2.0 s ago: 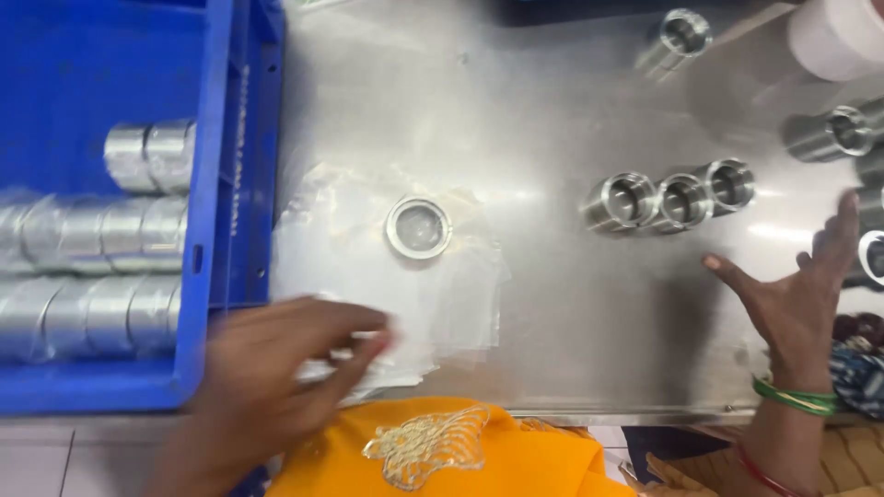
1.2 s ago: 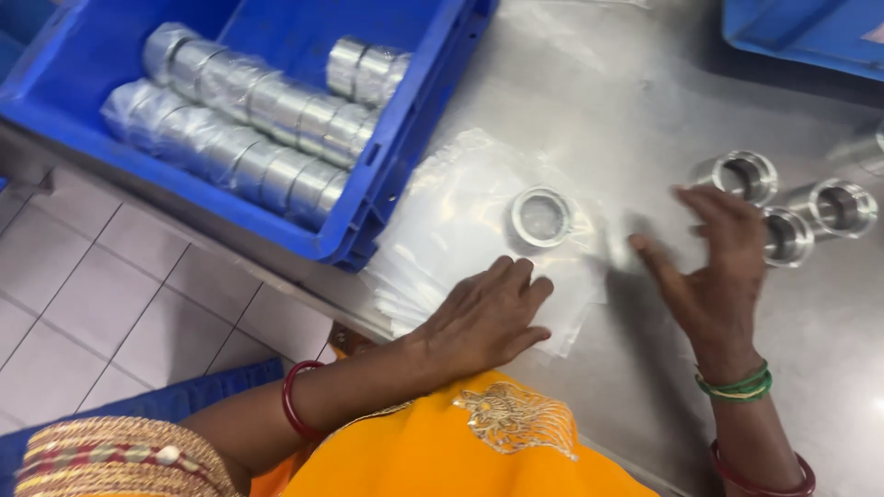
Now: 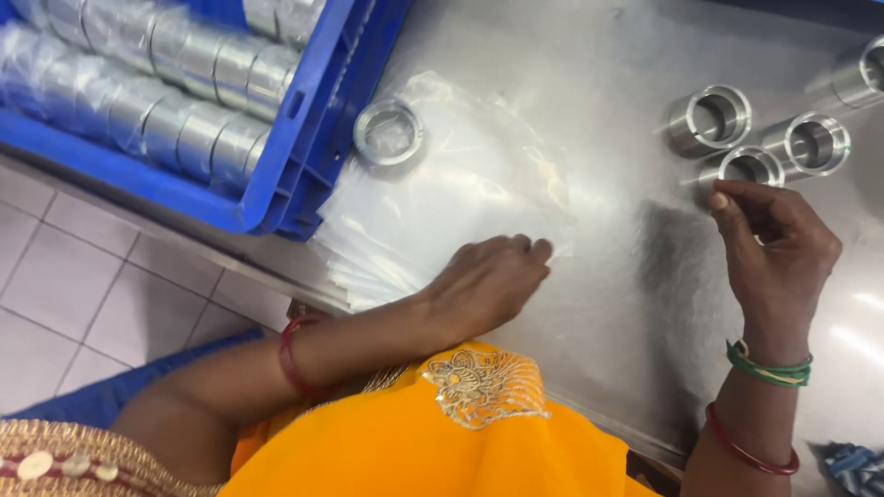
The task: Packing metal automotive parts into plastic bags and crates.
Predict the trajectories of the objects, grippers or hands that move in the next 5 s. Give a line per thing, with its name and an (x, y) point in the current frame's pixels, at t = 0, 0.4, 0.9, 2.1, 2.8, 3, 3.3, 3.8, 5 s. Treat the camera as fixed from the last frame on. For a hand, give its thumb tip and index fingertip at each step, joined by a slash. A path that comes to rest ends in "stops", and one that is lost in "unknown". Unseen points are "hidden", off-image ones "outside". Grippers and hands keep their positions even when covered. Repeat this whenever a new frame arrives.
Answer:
bunch of clear plastic bags: (477, 221) (478, 215) (487, 206) (530, 225) (506, 246) (651, 187) (638, 294) (545, 292) (534, 297)
left hand: (537, 276)/(530, 262) (523, 280)/(505, 275) (537, 304)/(532, 242) (499, 183)/(487, 174) (531, 95)/(538, 141) (594, 154)/(593, 138) (650, 364)/(589, 327) (538, 247)/(525, 217) (525, 214)/(509, 226)
right hand: (714, 203)/(722, 194) (670, 196)/(677, 180) (565, 220)/(553, 187) (532, 132)/(551, 136) (533, 26)/(555, 99) (693, 15)/(652, 69) (685, 170)/(577, 214) (556, 259)/(557, 193) (553, 203)/(572, 233)

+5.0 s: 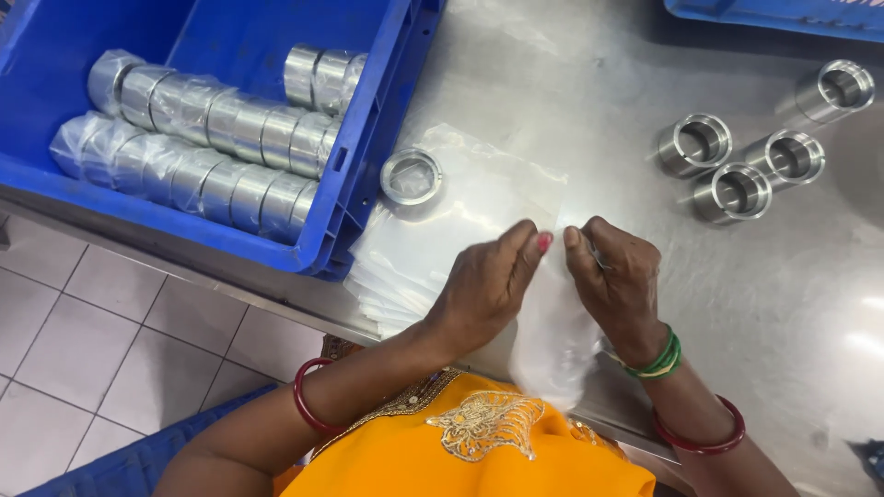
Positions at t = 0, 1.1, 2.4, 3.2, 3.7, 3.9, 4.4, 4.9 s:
bunch of clear plastic bags: (555, 318) (586, 289) (585, 316) (571, 306) (583, 313) (581, 314) (576, 316) (575, 319)
left hand: (544, 240)/(529, 252) (542, 223)/(530, 232) (570, 267)/(572, 221) (550, 229)/(532, 195) (541, 251)/(539, 238) (542, 249)/(524, 247) (553, 255)/(540, 233) (556, 251)/(547, 260)
right hand: (568, 230)/(588, 257) (593, 163)/(618, 216) (592, 280)/(595, 234) (595, 256)/(589, 246) (603, 253)/(593, 249) (608, 250)/(599, 242) (616, 254)/(599, 246) (609, 268)/(596, 262)

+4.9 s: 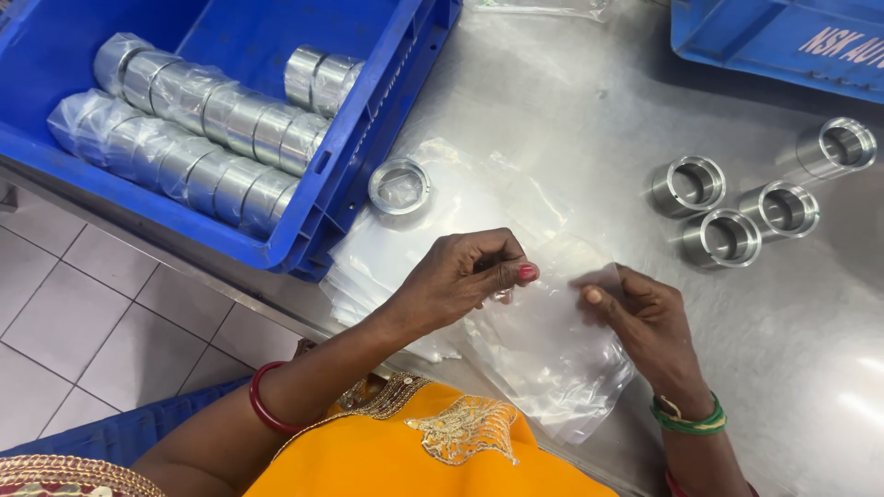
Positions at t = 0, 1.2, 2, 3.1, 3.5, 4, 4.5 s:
bunch of clear plastic bags: (548, 342) (539, 330) (525, 341) stops
left hand: (531, 272)/(523, 280) (484, 223)/(471, 265) (483, 249)/(484, 281) (464, 254)/(458, 253) (424, 199)/(393, 152) (502, 265)/(493, 253) (461, 143)/(467, 175)
right hand: (588, 294)/(577, 287) (632, 249)/(621, 282) (505, 167)/(525, 233) (634, 241)/(632, 226) (549, 235)/(549, 224) (538, 246)/(558, 275) (464, 183)/(503, 207)

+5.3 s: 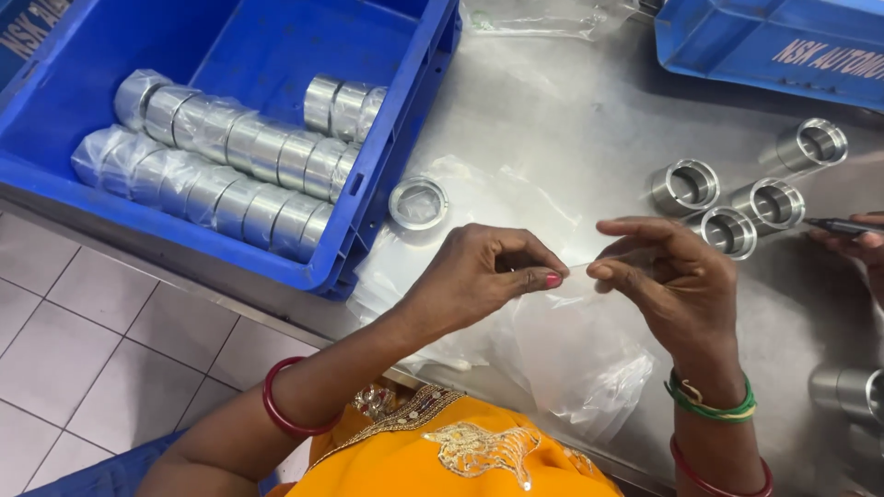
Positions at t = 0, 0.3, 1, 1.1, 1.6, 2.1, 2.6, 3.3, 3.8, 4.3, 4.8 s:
steel sleeve ring: (725, 233) (725, 233) (725, 233) (725, 233) (725, 233) (725, 233) (725, 233) (708, 223) (671, 328) (631, 325) (643, 338)
clear plastic bag: hidden hidden hidden hidden hidden hidden hidden (568, 320) (585, 354) (588, 350) (626, 328)
left hand: (555, 282)/(562, 272) (542, 254)/(514, 250) (533, 335)/(528, 333) (535, 340)/(526, 332) (543, 342)/(527, 327) (548, 324)/(532, 320) (547, 327)/(536, 324) (563, 347)/(555, 342) (579, 310)/(571, 319) (605, 314)/(591, 302) (632, 316)/(606, 309)
right hand: (598, 268)/(604, 235) (622, 249)/(639, 209) (796, 277)/(800, 258) (781, 281)/(788, 260) (736, 287)/(757, 270) (615, 304)/(629, 343) (613, 304)/(630, 344) (638, 237)/(715, 194) (647, 340)/(646, 281) (626, 283)/(630, 289) (626, 316)/(600, 290)

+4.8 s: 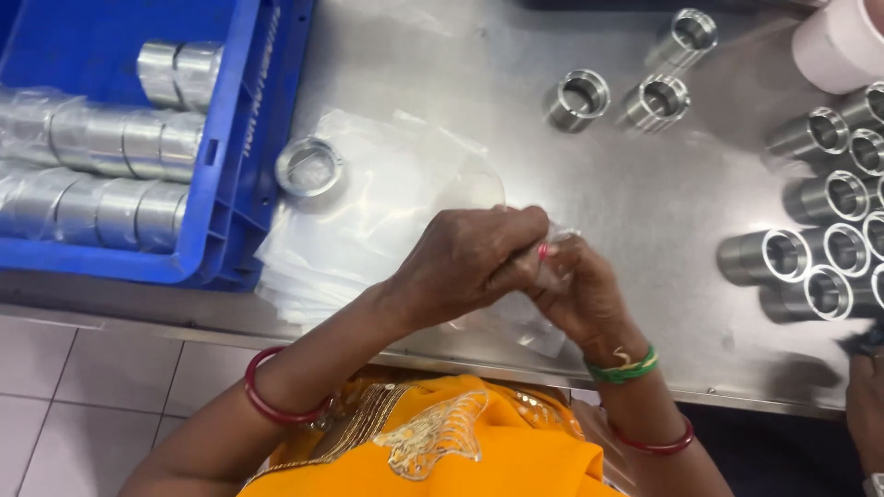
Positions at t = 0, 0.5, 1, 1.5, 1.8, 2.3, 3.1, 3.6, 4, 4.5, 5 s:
steel sleeve ring: (539, 269) (529, 231) (522, 202) (519, 180) (539, 181) (504, 92) stops
steel sleeve ring: (656, 102) (656, 102) (656, 102) (656, 102) (656, 102) (646, 89) (602, 214) (534, 249) (529, 252) (516, 259) (509, 207)
clear plastic bag: (541, 262) (545, 256) (544, 233) (517, 177) (536, 181) (505, 90) stops
clear plastic bag: hidden hidden hidden hidden hidden (481, 241) (504, 260) (507, 270) (502, 229) (518, 250) (519, 228)
left hand: (544, 249)/(519, 248) (529, 201)/(507, 205) (507, 228)/(496, 198) (534, 275)/(544, 223) (492, 329)/(502, 305) (498, 294)/(489, 287) (507, 283)/(480, 286) (527, 261)/(516, 250) (554, 264)/(547, 259) (519, 214)/(504, 227) (518, 220)/(494, 200)
right hand: (550, 251)/(526, 230) (514, 234)/(508, 214) (550, 242)/(547, 231) (522, 206)/(559, 162) (568, 152)/(574, 141) (614, 52)/(626, 53) (605, 218)/(618, 162) (528, 220)/(539, 220) (550, 253)/(517, 214) (523, 265)/(518, 211) (528, 251)/(512, 240)

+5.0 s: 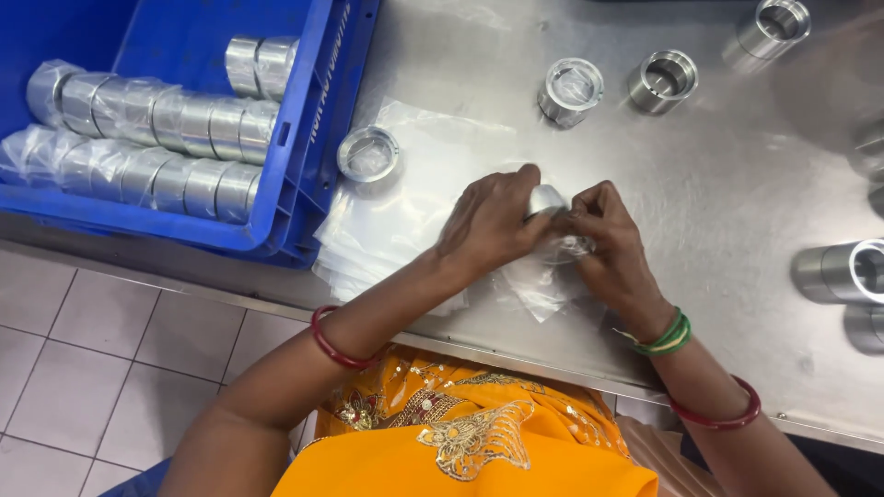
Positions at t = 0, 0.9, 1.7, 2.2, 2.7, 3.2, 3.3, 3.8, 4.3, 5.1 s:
steel sleeve ring: (547, 206) (556, 115) (533, 95) stops
steel sleeve ring: (663, 80) (663, 80) (610, 193) (562, 228) (473, 253) (497, 240) (506, 232) (567, 197) outside (571, 17)
bunch of clear plastic bags: (536, 276) (536, 276) (536, 276) (536, 276) (536, 276) (536, 276) (536, 276) (536, 276) (536, 276) (557, 250)
clear plastic bag: (557, 228) (556, 116) (534, 92) stops
clear plastic bag: hidden (550, 246) (560, 250) (553, 256) (500, 247) (542, 235) (540, 242) (568, 198) outside (572, 14)
left hand: (554, 216)/(530, 194) (543, 301)/(532, 293) (539, 256)/(529, 255) (556, 225)/(544, 214) (595, 267)/(585, 254) (497, 270)/(489, 217) (501, 261)/(493, 219) (560, 245)/(536, 195) (481, 274)/(514, 258) (563, 253)/(556, 254)
right hand: (563, 249)/(546, 237) (544, 92)/(558, 77) (609, 187)/(601, 147) (550, 213)/(557, 202) (521, 276)/(521, 221) (529, 258)/(515, 218) (528, 249)/(527, 243) (552, 202)/(578, 189) outside (625, 203)/(625, 164)

